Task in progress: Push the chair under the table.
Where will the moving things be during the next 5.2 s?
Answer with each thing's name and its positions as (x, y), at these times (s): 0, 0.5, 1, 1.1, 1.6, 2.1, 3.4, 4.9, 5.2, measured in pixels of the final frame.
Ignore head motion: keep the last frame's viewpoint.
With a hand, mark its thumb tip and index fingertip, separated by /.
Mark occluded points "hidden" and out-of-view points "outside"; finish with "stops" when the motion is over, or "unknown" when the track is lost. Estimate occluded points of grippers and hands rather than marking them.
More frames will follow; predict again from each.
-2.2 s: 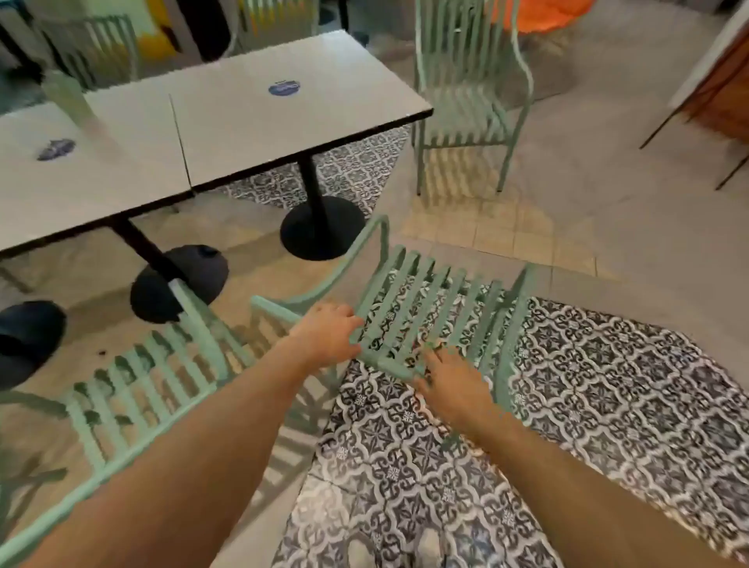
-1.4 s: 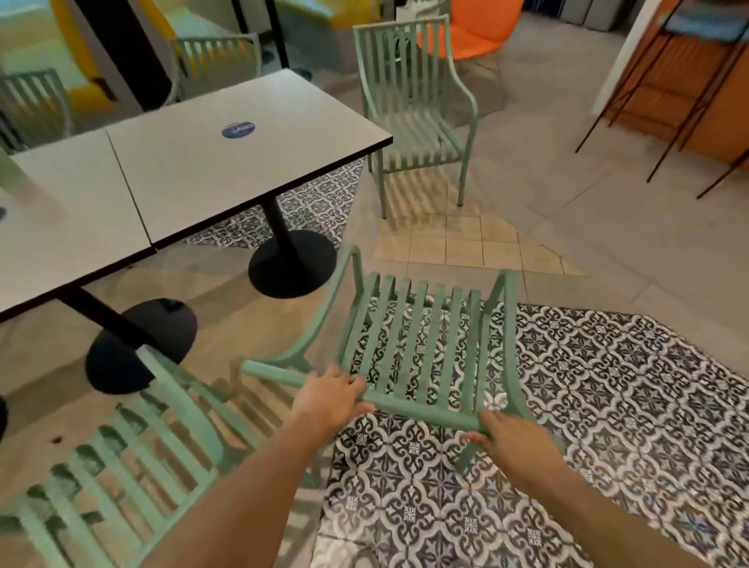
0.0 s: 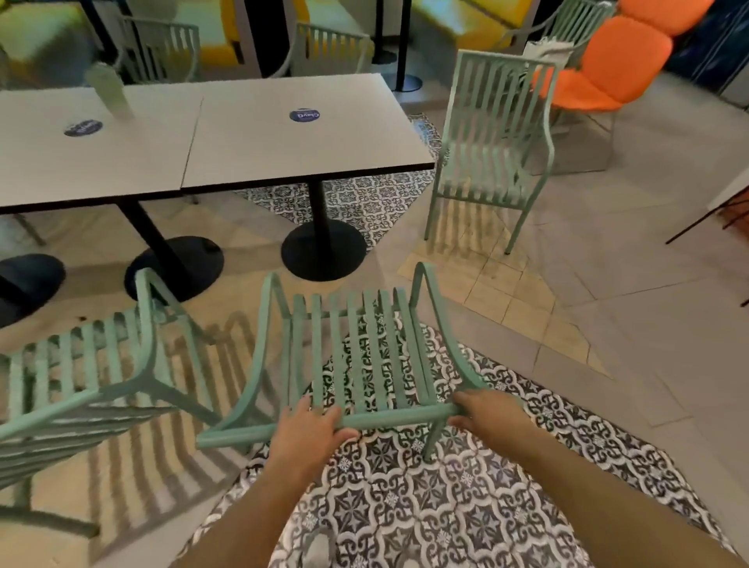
green slatted armchair: (351, 369) (348, 380) (338, 379) (338, 375) (341, 332) (338, 295) (318, 244) (319, 251) (323, 255)
left hand: (363, 430)/(342, 416) (221, 425)/(191, 442) (262, 435)/(265, 441) (262, 431)/(263, 435) (264, 374)/(267, 381) (265, 319)/(266, 324) (251, 236)/(250, 244) (246, 227)/(243, 241) (251, 231)/(248, 243)
right hand: (444, 417)/(449, 411) (490, 380)/(522, 405) (453, 397)/(461, 399) (449, 392)/(456, 397) (432, 340)/(447, 345) (417, 295)/(422, 301) (376, 218)/(392, 229) stops

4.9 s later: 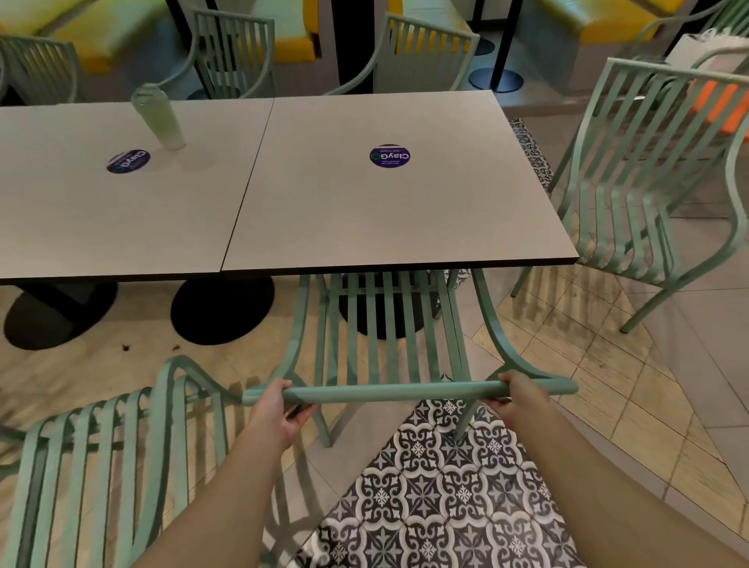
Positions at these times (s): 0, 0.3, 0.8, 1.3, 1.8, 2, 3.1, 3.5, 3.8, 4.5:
green slatted armchair: (390, 348) (393, 352) (395, 356) (397, 358) (405, 348) stops
green slatted armchair: (99, 486) (99, 486) (99, 486) (99, 486) (99, 486) (99, 486) (131, 510) (127, 472) (128, 436) (126, 431)
left hand: (296, 382)/(290, 389) (303, 394)/(297, 400) (303, 403)/(301, 409) (305, 403)/(305, 412) (168, 483)/(171, 489) outside outside outside outside outside
right hand: (492, 378)/(508, 382) (502, 386)/(516, 390) (506, 395)/(520, 399) (512, 398)/(522, 401) (418, 427)/(424, 424) (315, 483)/(328, 472) outside outside outside outside

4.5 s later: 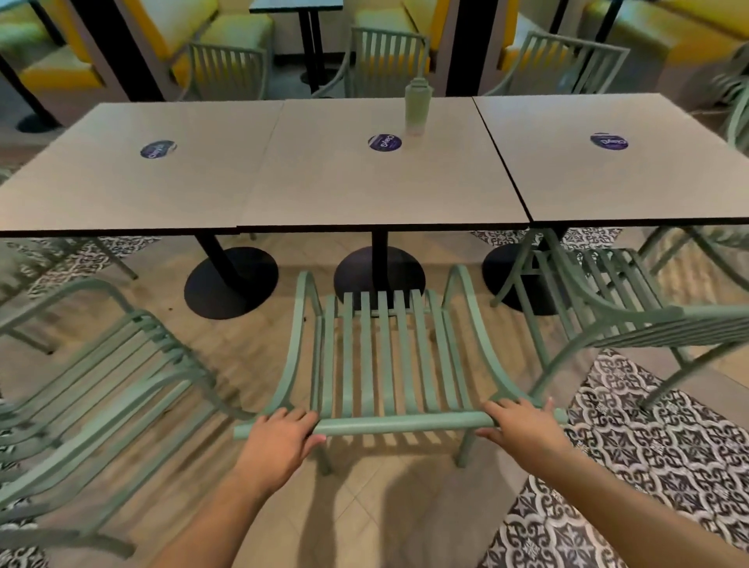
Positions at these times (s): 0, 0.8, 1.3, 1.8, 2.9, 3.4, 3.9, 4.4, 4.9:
green slatted armchair: (384, 372) (383, 339) (378, 317) (375, 309) (380, 306) (381, 303) (381, 300) (358, 304) (358, 304)
left hand: (324, 435)/(312, 430) (328, 358)/(320, 355) (323, 327)/(318, 325) (320, 315)/(314, 315) (283, 297)/(285, 306) (282, 296)/(284, 304) (270, 291)/(253, 311) (174, 400)/(159, 413) outside
right hand: (476, 426)/(480, 406) (456, 354)/(470, 346) (445, 318)/(458, 314) (440, 313)/(452, 310) (488, 297)/(495, 305) (488, 293)/(496, 303) (474, 295)/(511, 292) (323, 340)/(319, 317) outside

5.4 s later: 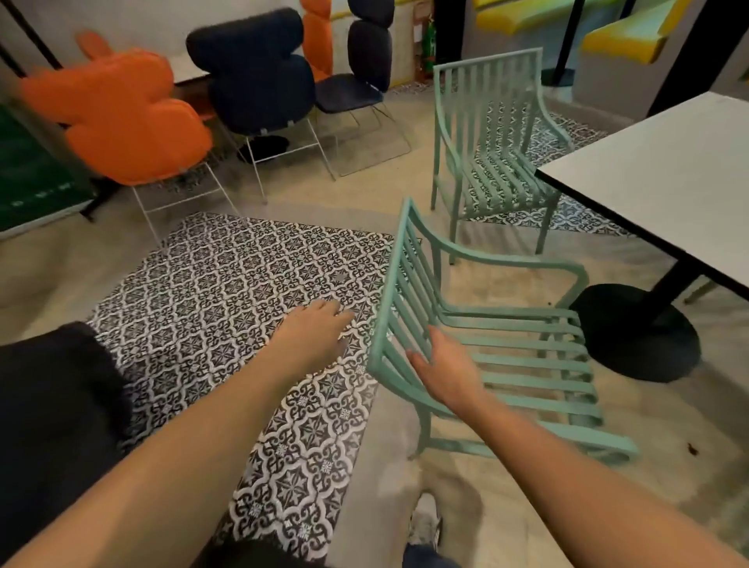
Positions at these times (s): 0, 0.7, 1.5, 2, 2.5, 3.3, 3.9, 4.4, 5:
green slatted armchair: (480, 351) (472, 333) (449, 316) (449, 321) (456, 353) (516, 313) (573, 276) (599, 261) (605, 258)
left hand: (349, 340)/(353, 311) (384, 227)/(404, 227) (390, 264)/(401, 260) (390, 318)/(398, 309) (406, 320)/(407, 305) (440, 270)/(440, 278) (484, 236)/(480, 247) (504, 223)/(500, 235) (514, 221)/(507, 233)
right hand: (409, 347)/(425, 327) (396, 256)/(418, 259) (377, 308)/(390, 332) (402, 367)/(424, 395) (518, 529)/outside (604, 484)/(603, 488) (661, 416)/(665, 430) (687, 391)/(689, 395) (702, 386)/(710, 398)

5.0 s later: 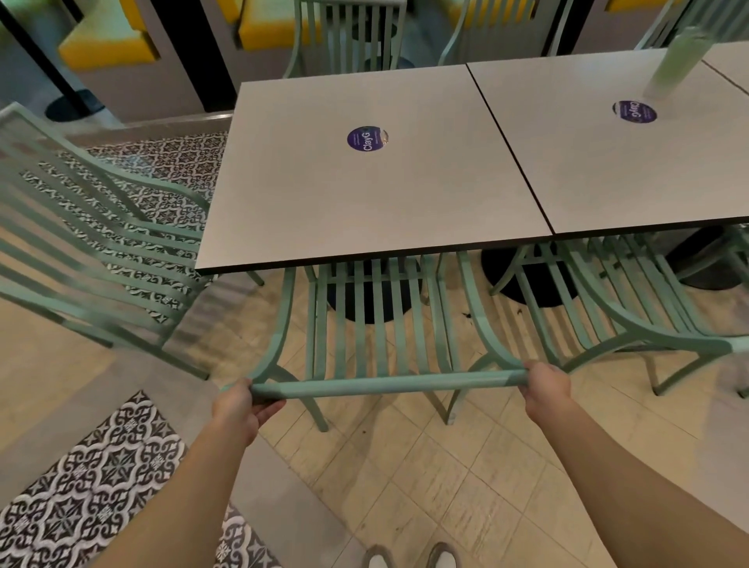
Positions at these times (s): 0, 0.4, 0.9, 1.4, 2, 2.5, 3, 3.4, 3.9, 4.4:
green slatted armchair: (377, 337) (380, 337) (384, 334) (388, 334) (388, 318) stops
left hand: (256, 379)/(261, 389) (259, 377)/(264, 386) (265, 375)/(268, 384) (269, 374)/(275, 384) (238, 384)/(242, 397) (88, 458)/(82, 449) outside outside outside outside
right hand: (525, 365)/(529, 361) (527, 357)/(534, 356) (529, 354)/(535, 353) (532, 349)/(536, 348) (509, 368)/(514, 377) (231, 479)/(242, 454) outside outside outside outside

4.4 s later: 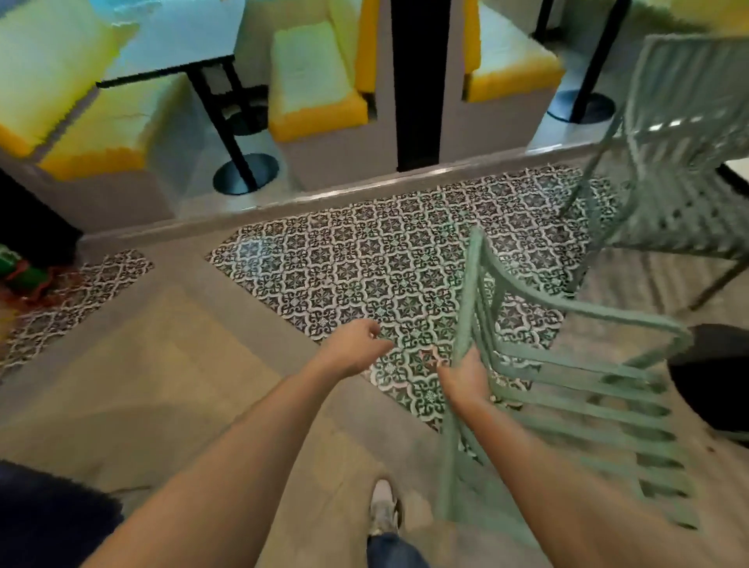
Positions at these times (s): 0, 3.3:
green slatted armchair: (550, 398) (534, 424)
left hand: (391, 340)/(382, 337) (456, 277)/(455, 286)
right hand: (440, 365)/(462, 349) (511, 562)/outside

